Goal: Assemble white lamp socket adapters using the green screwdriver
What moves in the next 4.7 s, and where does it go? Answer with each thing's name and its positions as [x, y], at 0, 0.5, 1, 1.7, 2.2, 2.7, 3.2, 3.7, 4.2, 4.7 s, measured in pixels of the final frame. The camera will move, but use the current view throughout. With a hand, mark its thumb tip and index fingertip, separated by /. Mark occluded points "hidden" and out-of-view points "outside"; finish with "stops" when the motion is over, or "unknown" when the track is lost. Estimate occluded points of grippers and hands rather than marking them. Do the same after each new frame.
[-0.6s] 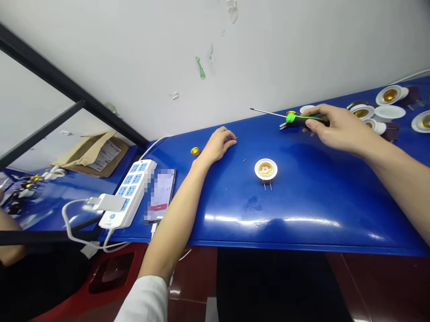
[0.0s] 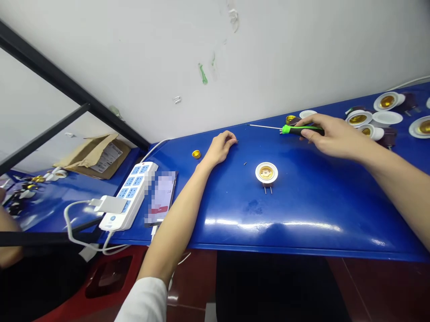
green and black screwdriver: [289, 130] [284, 138] [281, 141] stops
left hand: [234, 140]/[235, 142] [238, 140]/[237, 136] [241, 143]/[239, 139] stops
right hand: [300, 132]/[293, 127] [294, 140]/[287, 136] [291, 143]/[285, 139] [290, 143]/[285, 139] [290, 143]/[284, 140] [290, 143]/[285, 140] [290, 143]/[285, 140] [290, 144]/[285, 141] [287, 146]/[282, 142] [290, 143]/[283, 140]

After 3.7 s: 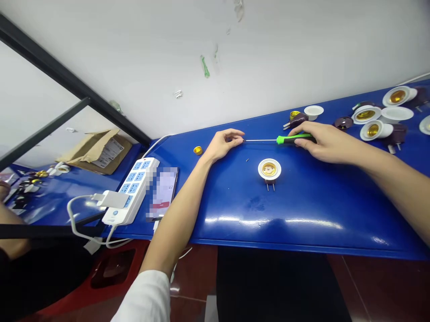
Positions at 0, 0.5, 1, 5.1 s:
green and black screwdriver: [284, 140] [283, 140] [284, 138] [291, 164]
left hand: [245, 140]/[245, 136] [245, 142]/[244, 137] [246, 139]/[245, 135] [276, 181]/[279, 157]
right hand: [293, 141]/[288, 137] [291, 142]/[285, 139] [293, 140]/[287, 136] [293, 192]/[324, 184]

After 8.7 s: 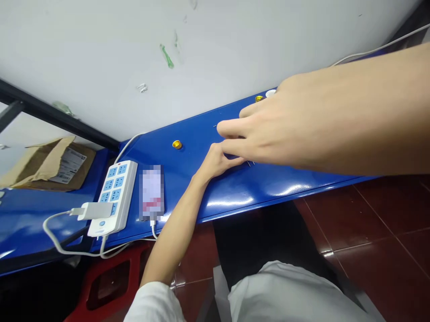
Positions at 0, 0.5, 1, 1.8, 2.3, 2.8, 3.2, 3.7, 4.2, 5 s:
green and black screwdriver: hidden [246, 142] [262, 136] [277, 129] stops
left hand: [249, 159]/[246, 147] [248, 159]/[246, 142] [248, 159]/[247, 138] [245, 157]/[244, 135] [247, 158]/[243, 140] [245, 156]/[243, 152] stops

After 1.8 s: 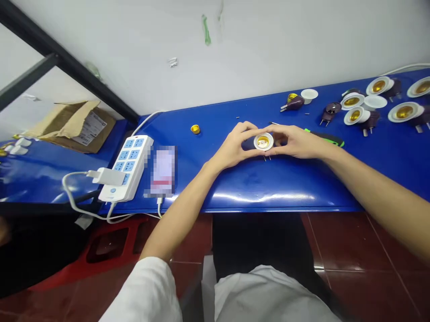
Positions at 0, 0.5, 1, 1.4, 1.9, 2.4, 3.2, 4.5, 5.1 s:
left hand: [265, 154]/[269, 131] [267, 155]/[267, 136] [266, 153]/[264, 148] [267, 154]/[263, 148] [268, 154]/[262, 149] [267, 155]/[263, 148] [267, 154]/[263, 148] [268, 156]/[262, 148] [267, 157]/[264, 145]

